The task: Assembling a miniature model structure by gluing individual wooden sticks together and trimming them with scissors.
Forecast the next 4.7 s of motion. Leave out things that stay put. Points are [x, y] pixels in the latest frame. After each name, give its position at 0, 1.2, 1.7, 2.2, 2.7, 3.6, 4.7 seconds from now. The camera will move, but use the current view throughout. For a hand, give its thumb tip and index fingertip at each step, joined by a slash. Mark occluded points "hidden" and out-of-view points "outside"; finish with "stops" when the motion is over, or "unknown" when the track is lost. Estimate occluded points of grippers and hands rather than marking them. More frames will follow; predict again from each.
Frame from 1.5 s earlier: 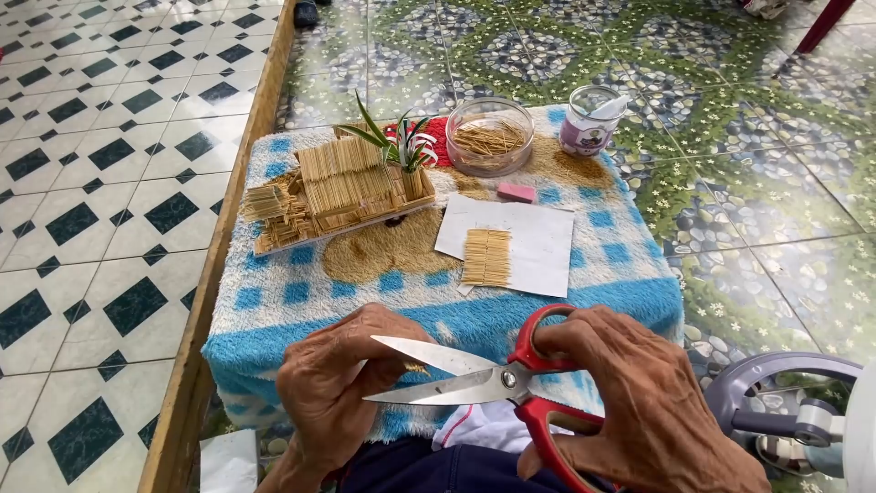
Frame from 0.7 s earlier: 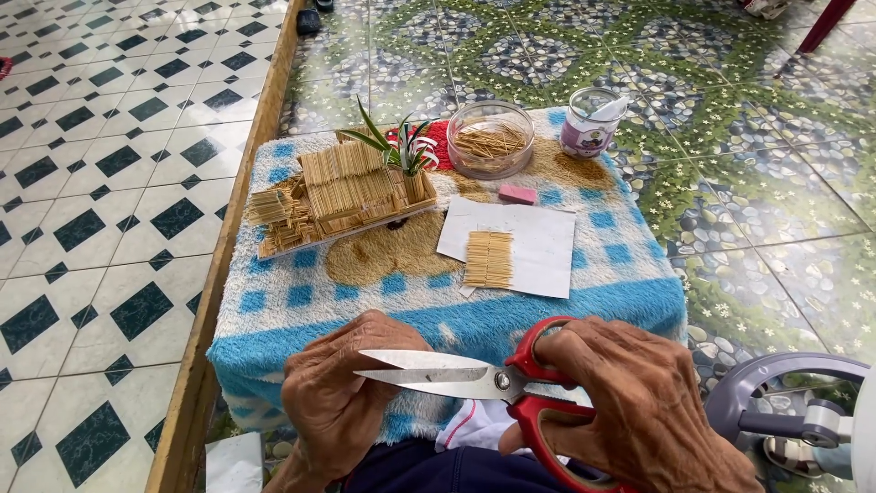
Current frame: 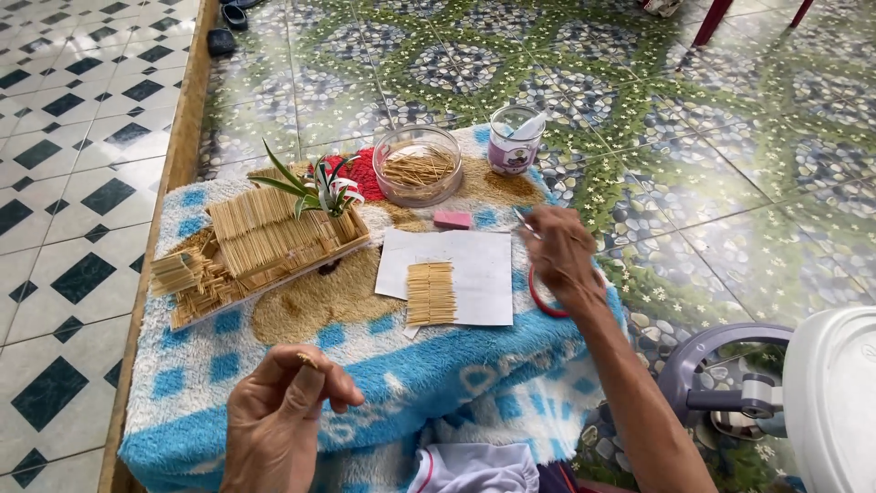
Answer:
pink sanding block: [453, 219] [342, 377] [391, 362] [407, 327] [413, 312] [392, 326] [372, 290]
small bunch of short wooden sticks: [307, 359] hidden [335, 396] [341, 411] [322, 402] [331, 385] hidden
left hand: [313, 366]/[325, 368] [337, 395]/[349, 381] [341, 406]/[351, 390] [349, 418]/[352, 421] [329, 415]/[335, 420] [337, 396]/[350, 393] [377, 316]/[380, 316]
right hand: [520, 229]/[526, 230] [347, 390]/[324, 375] [384, 390]/[361, 354] [399, 346]/[381, 315] [401, 334]/[391, 299] [384, 353]/[394, 297] [361, 306]/[361, 307]

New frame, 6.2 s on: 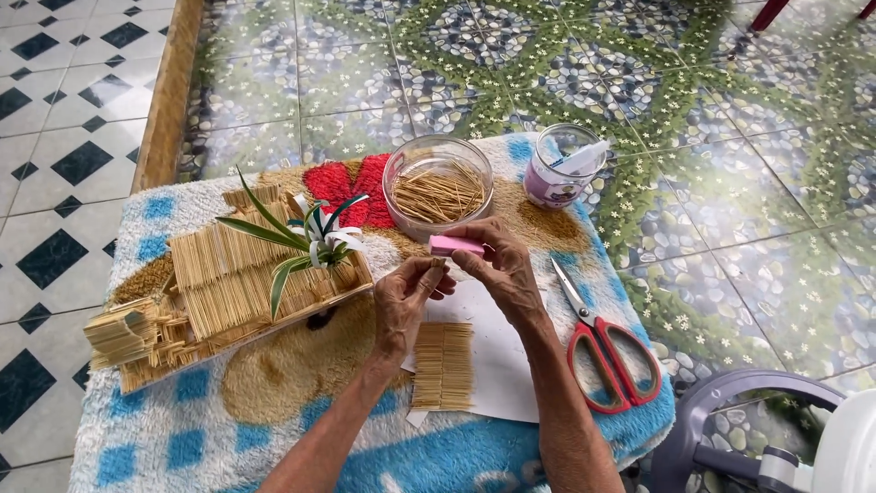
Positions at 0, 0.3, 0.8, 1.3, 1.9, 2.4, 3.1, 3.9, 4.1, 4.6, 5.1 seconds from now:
pink sanding block: [456, 246] [447, 251] [454, 247] [454, 252] [468, 249] [466, 253] [468, 248] [447, 266] [455, 257] [470, 246] [486, 244]
left hand: [441, 266]/[447, 272] [435, 263]/[441, 270] [445, 270]/[444, 273] [447, 272]/[446, 273] [437, 272]/[444, 277] [433, 270]/[441, 279] [445, 275]/[442, 277] [439, 274]/[445, 281] [442, 272]/[448, 279] [433, 268]/[440, 274] [424, 262]/[430, 265]
right hand: [450, 252]/[448, 231] [443, 257]/[443, 236] [452, 259]/[454, 235] [450, 267]/[454, 242] [466, 262]/[467, 242] [465, 267]/[467, 245] [465, 263]/[469, 240] [446, 278]/[446, 254] [452, 273]/[453, 247] [467, 257]/[471, 236] [475, 252]/[486, 236]

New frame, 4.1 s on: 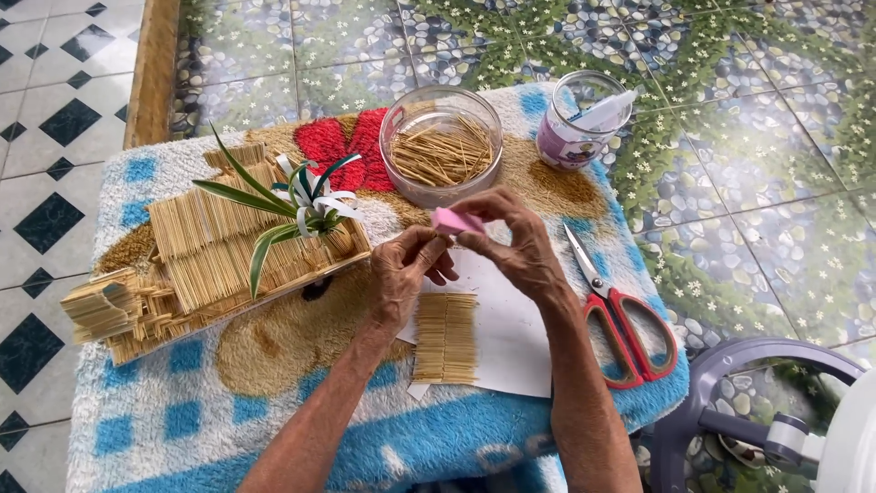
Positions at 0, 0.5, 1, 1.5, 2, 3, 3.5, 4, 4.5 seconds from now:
pink sanding block: [457, 222] [474, 211] [491, 208] [457, 218] [467, 217] [449, 228] [460, 218] [457, 220] [452, 223]
small bunch of short wooden sticks: [443, 236] [431, 232] [425, 228] [433, 230] [438, 233] stops
left hand: [443, 239]/[449, 247] [433, 234]/[441, 241] [423, 228]/[429, 231] [438, 233]/[440, 236] [440, 234]/[446, 237] stops
right hand: [454, 240]/[455, 211] [471, 222]/[475, 199] [480, 217]/[492, 199] [452, 231]/[459, 204] [462, 228]/[467, 208] [446, 242]/[449, 216] [462, 235]/[462, 210] [456, 235]/[459, 211] [450, 238]/[450, 212]

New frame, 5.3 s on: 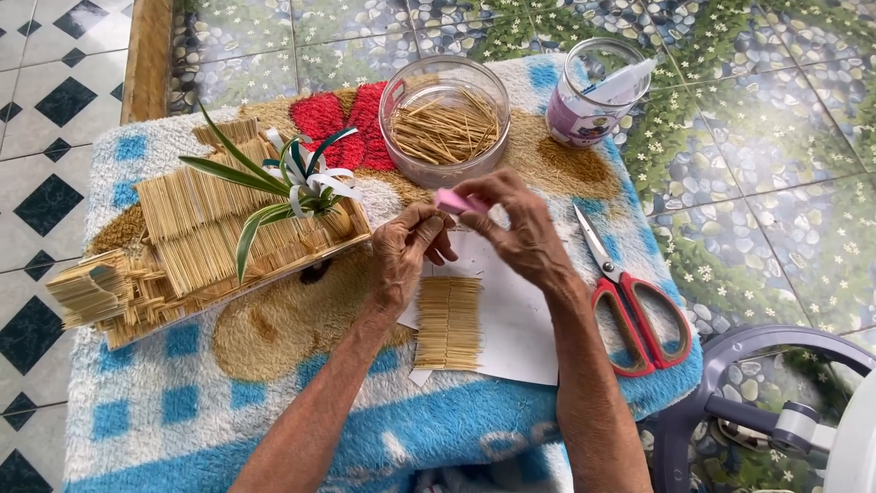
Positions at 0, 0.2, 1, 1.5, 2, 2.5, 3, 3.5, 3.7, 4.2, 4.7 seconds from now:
pink sanding block: [461, 204] [454, 207] [454, 197] hidden hidden hidden hidden hidden hidden hidden [506, 205]
right hand: [459, 213]/[457, 194] [452, 218]/[452, 194] [460, 212]/[456, 185] [443, 213]/[447, 205] [468, 207]/[465, 208] [444, 205]/[445, 194] [458, 192]/[455, 204] [444, 207]/[443, 202] [451, 204]/[449, 201] [449, 201]/[451, 203] [466, 193]/[470, 195]

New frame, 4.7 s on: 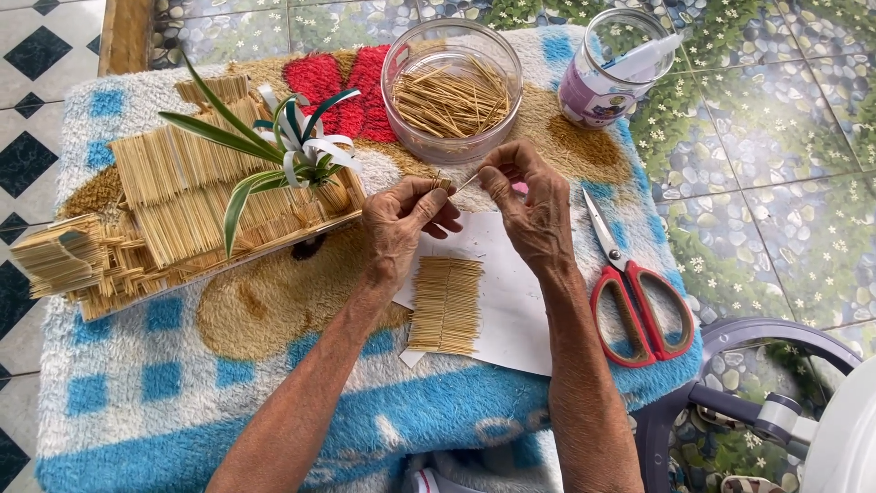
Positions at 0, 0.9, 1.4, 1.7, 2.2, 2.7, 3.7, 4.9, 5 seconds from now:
small bunch of short wooden sticks: [443, 186] [514, 258] stops
single short wooden stick: [468, 181] [606, 131] [595, 133] [547, 156] [479, 188] stops
left hand: [447, 188]/[455, 189] [525, 254]/[520, 258] [529, 255]/[534, 248] [471, 181]/[486, 172] [483, 190]/[477, 188] [483, 192]/[474, 189] [473, 194]/[459, 193] [477, 194]/[465, 194] [480, 195]/[471, 196]
right hand: [480, 168]/[483, 171] [634, 134]/[624, 129] [607, 135]/[602, 137] [507, 165]/[510, 161] [480, 187]/[488, 181] [476, 186]/[478, 182] stops

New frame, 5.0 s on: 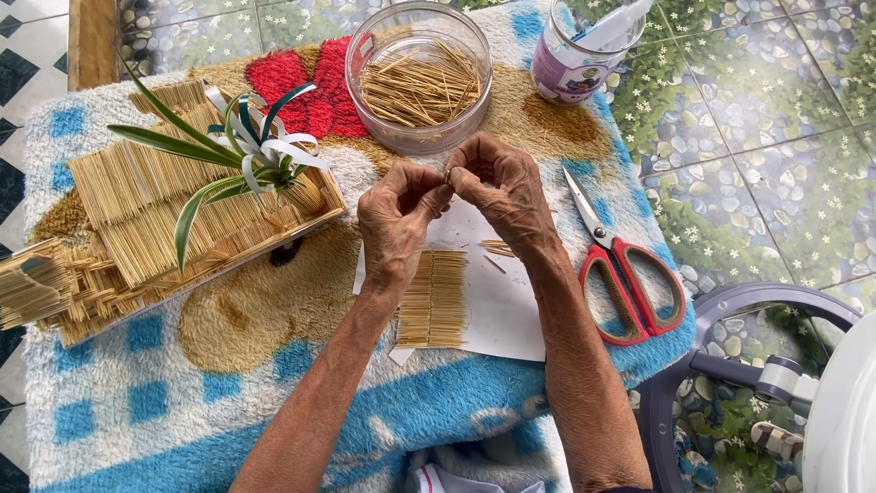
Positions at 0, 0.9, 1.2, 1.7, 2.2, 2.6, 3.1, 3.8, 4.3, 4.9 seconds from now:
right hand: [443, 172]/[445, 170] [459, 156]/[459, 159] [442, 164]/[446, 158] [449, 174]/[449, 171] [445, 158]/[449, 151] [447, 159]/[450, 155] [433, 175]/[440, 173] [442, 178]/[447, 177] [443, 165]/[450, 163] [448, 165]/[450, 163]

